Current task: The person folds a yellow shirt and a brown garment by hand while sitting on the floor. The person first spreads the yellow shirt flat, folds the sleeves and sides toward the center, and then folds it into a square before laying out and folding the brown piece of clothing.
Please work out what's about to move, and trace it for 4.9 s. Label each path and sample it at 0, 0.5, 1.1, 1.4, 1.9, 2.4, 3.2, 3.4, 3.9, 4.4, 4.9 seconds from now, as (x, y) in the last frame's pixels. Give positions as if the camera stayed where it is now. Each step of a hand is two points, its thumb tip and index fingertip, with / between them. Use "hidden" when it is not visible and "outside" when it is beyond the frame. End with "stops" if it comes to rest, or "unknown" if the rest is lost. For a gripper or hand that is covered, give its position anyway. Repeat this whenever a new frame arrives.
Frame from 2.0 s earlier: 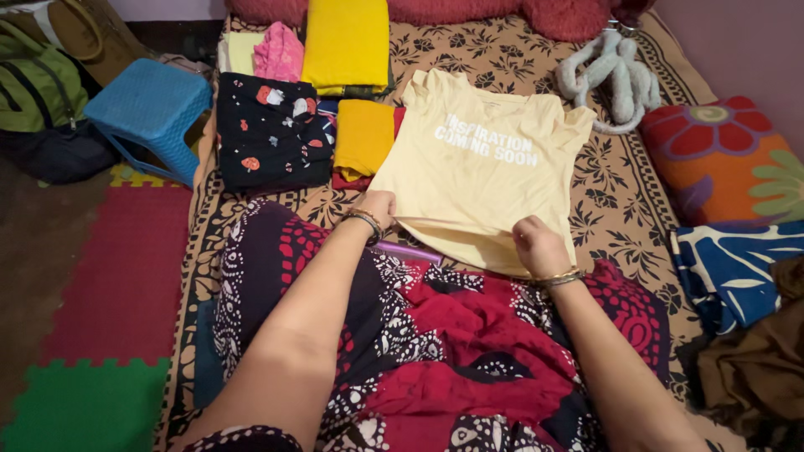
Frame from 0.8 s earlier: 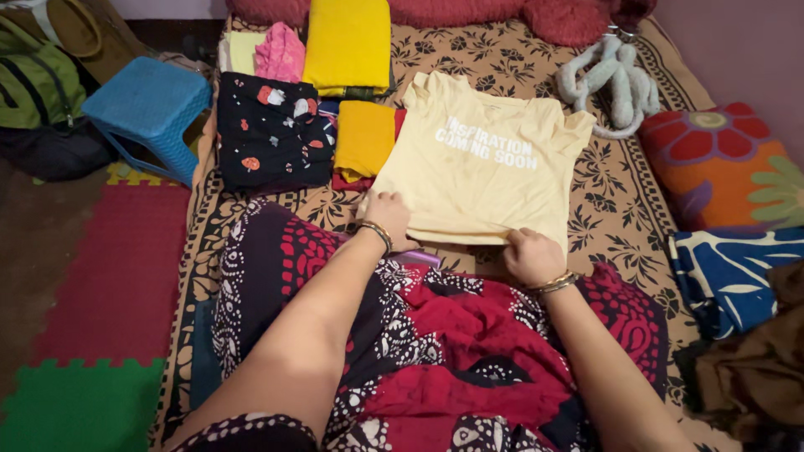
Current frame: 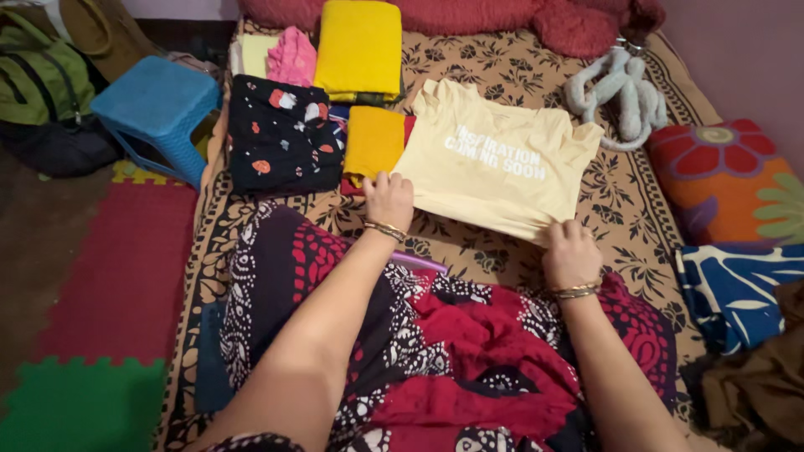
pale yellow T-shirt: (492, 163) (494, 170) (486, 187) (481, 188) (483, 193) (488, 189) (486, 185) (484, 189) (488, 188) (486, 187) (487, 180)
left hand: (405, 190)/(403, 190) (355, 172)/(364, 170) (357, 203)/(362, 199) (347, 210)/(350, 206) (414, 234)/(423, 229) (400, 256)/(407, 251) (407, 255)/(417, 252) (410, 245)/(410, 244) (407, 239)/(410, 238) (399, 227)/(400, 228) (396, 240)/(398, 239)
right hand: (557, 240)/(554, 228) (565, 252)/(558, 248) (517, 292)/(518, 290) (514, 293)/(517, 292) (477, 277)/(474, 270) (478, 274)/(480, 265) (473, 284)/(466, 273) (478, 282)/(473, 273) (485, 274)/(480, 264) (497, 272)/(496, 265) (565, 261)/(564, 257)

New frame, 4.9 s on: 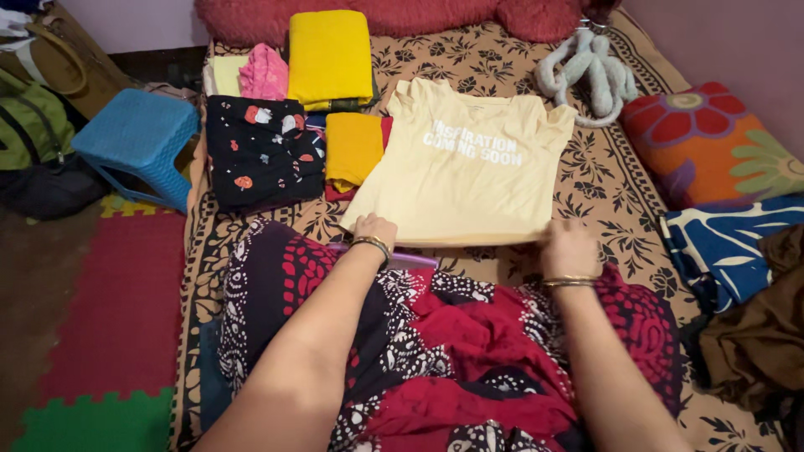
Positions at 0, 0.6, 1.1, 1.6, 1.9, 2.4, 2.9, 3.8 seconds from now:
pale yellow T-shirt: (467, 167) (467, 178) (469, 181) (471, 181) (471, 180) (484, 177) (484, 177) (486, 187)
left hand: (386, 237)/(388, 236) (382, 250)/(381, 239) (356, 208)/(348, 204) (361, 196)/(351, 206) (367, 203)/(357, 201) (455, 224)/(458, 223) (461, 234)/(465, 235) (463, 242)/(469, 241)
right hand: (552, 236)/(551, 232) (539, 270)/(538, 266) (551, 257)/(565, 257) (556, 257)/(571, 258) (557, 258)/(574, 258) (546, 253)/(565, 254) (544, 245)/(567, 241) (398, 115)/(403, 116)

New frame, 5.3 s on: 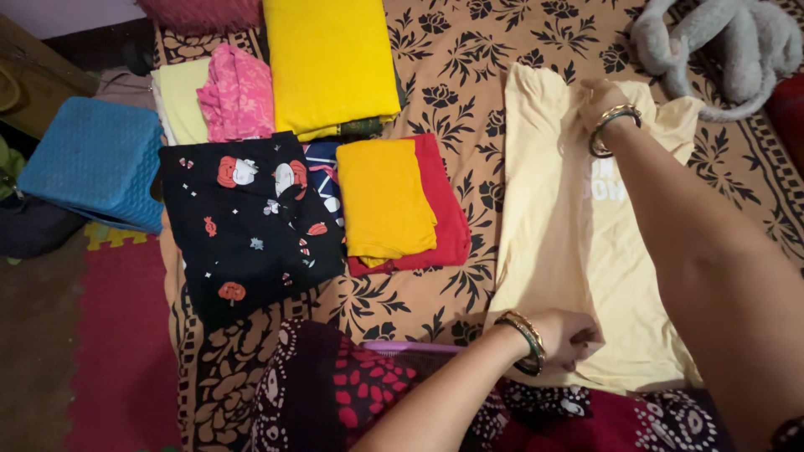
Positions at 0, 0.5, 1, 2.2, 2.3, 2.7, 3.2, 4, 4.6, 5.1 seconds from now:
pale yellow T-shirt: (588, 232) (591, 248) (578, 246) (589, 258) (586, 258) (608, 283) (594, 267) (574, 254) (580, 252) (594, 263)
left hand: (586, 356)/(576, 351) (512, 326)/(506, 318) (503, 391)/(502, 343) (476, 349)/(476, 338) (475, 350)/(473, 341) (516, 404)/(498, 376) (545, 387)/(534, 310) (560, 317)/(546, 252) (562, 311)/(547, 250) (569, 313)/(553, 251)
right hand: (587, 96)/(585, 84) (537, 133)/(551, 124) (558, 324)/(577, 312) (552, 353)/(552, 362) (554, 352)/(550, 363) (574, 371)/(589, 364) (539, 339)/(545, 325) (593, 139)/(593, 138) (599, 148)/(609, 135) (700, 135)/(712, 142)

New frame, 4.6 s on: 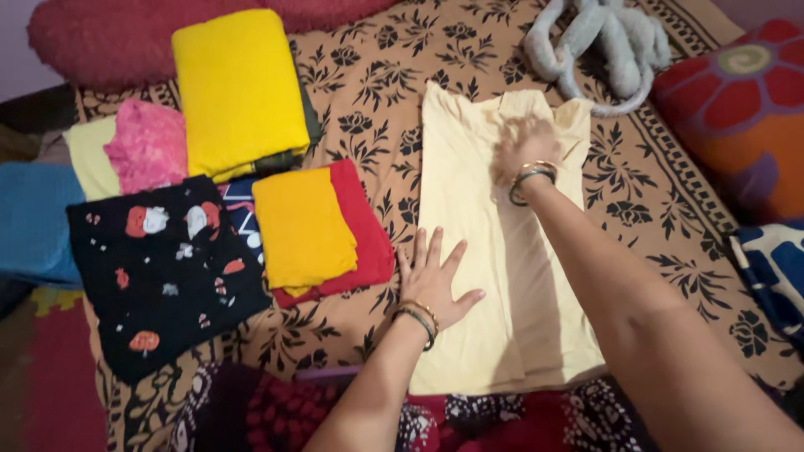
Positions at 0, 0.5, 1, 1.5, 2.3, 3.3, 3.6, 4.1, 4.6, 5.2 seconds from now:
pale yellow T-shirt: (500, 239) (516, 247) (494, 247) (489, 247) (485, 259) (490, 253) (478, 247) (469, 244) (480, 237) (475, 242)
left hand: (482, 296)/(463, 240) (487, 297)/(467, 240) (487, 299)/(467, 241) (486, 298)/(465, 240) (495, 348)/(488, 291) (478, 141)/(478, 147) (454, 112)/(452, 122) (440, 122)/(431, 127) (460, 123)/(445, 102) (465, 282)/(478, 250)
right hand: (507, 139)/(514, 127) (595, 115)/(607, 120) (474, 160)/(487, 127) (478, 151)/(486, 151) (562, 298)/(578, 296) (570, 338)/(558, 324) (538, 354)/(535, 340) (454, 386)/(458, 368) (463, 365)/(454, 337) (458, 349)/(461, 294)

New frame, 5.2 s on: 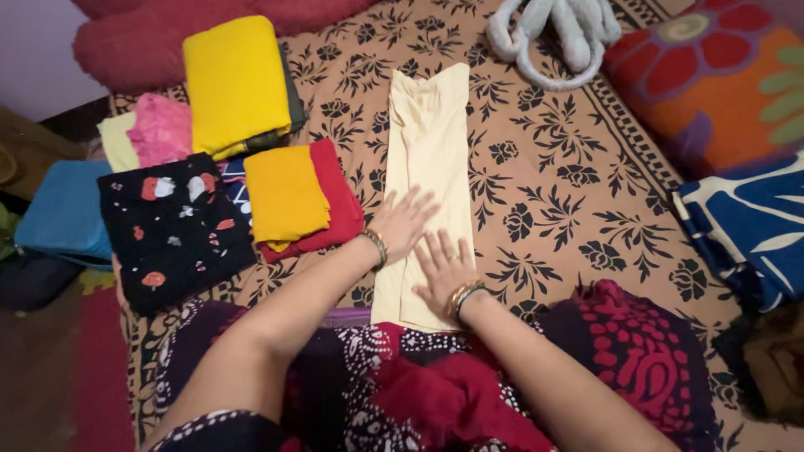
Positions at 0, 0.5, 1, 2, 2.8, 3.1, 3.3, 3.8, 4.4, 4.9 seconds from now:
pale yellow T-shirt: (428, 195) (425, 205) (432, 199) (431, 221) (435, 200) stops
left hand: (423, 232)/(435, 203) (392, 288)/(404, 266) (403, 283)/(395, 284) (391, 299)/(386, 306) (395, 231)/(398, 233) (395, 221)/(394, 222) (389, 213)/(393, 213) (393, 217)/(380, 202) (438, 275)/(432, 223) (422, 270)/(427, 234)
right hand: (413, 288)/(418, 242) (431, 298)/(426, 287) (457, 280)/(462, 289) (489, 293)/(495, 288) (484, 215)/(477, 230) (473, 220)/(478, 219) (478, 214)/(476, 209) (489, 214)/(504, 202) (433, 245)/(443, 209) (458, 287)/(445, 236)

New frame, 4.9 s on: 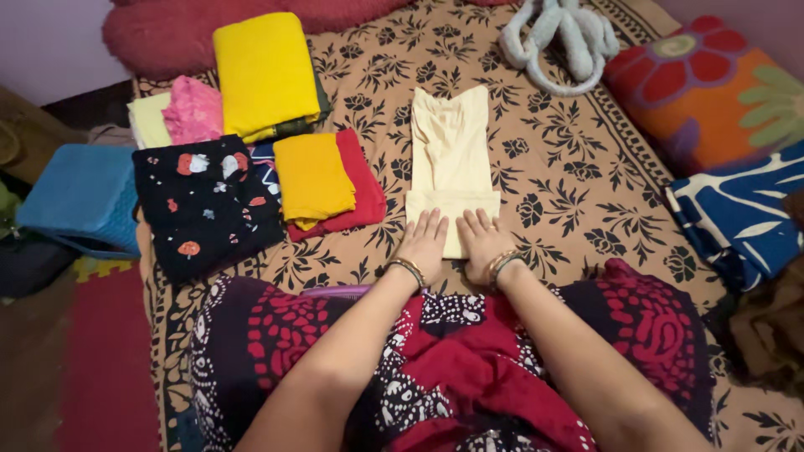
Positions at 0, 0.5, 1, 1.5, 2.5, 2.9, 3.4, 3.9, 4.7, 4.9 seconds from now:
pale yellow T-shirt: (451, 180) (453, 197) (457, 242) (458, 230) (459, 218) (456, 213) (455, 203) (454, 209) stops
left hand: (437, 249)/(443, 216) (433, 263)/(438, 255) (416, 305)/(436, 299) (413, 224)/(415, 213) (415, 170)/(406, 180) (419, 179)/(408, 179) (451, 218)/(445, 177) (461, 207)/(435, 167) (455, 214)/(453, 181) (448, 199)/(427, 169)
right hand: (473, 263)/(463, 216) (475, 262)/(469, 254) (496, 306)/(487, 293) (509, 230)/(506, 219) (493, 179)/(502, 178) (491, 183)/(500, 180) (433, 201)/(440, 176) (463, 191)/(474, 169) (445, 200)/(450, 174) (463, 195)/(476, 173)

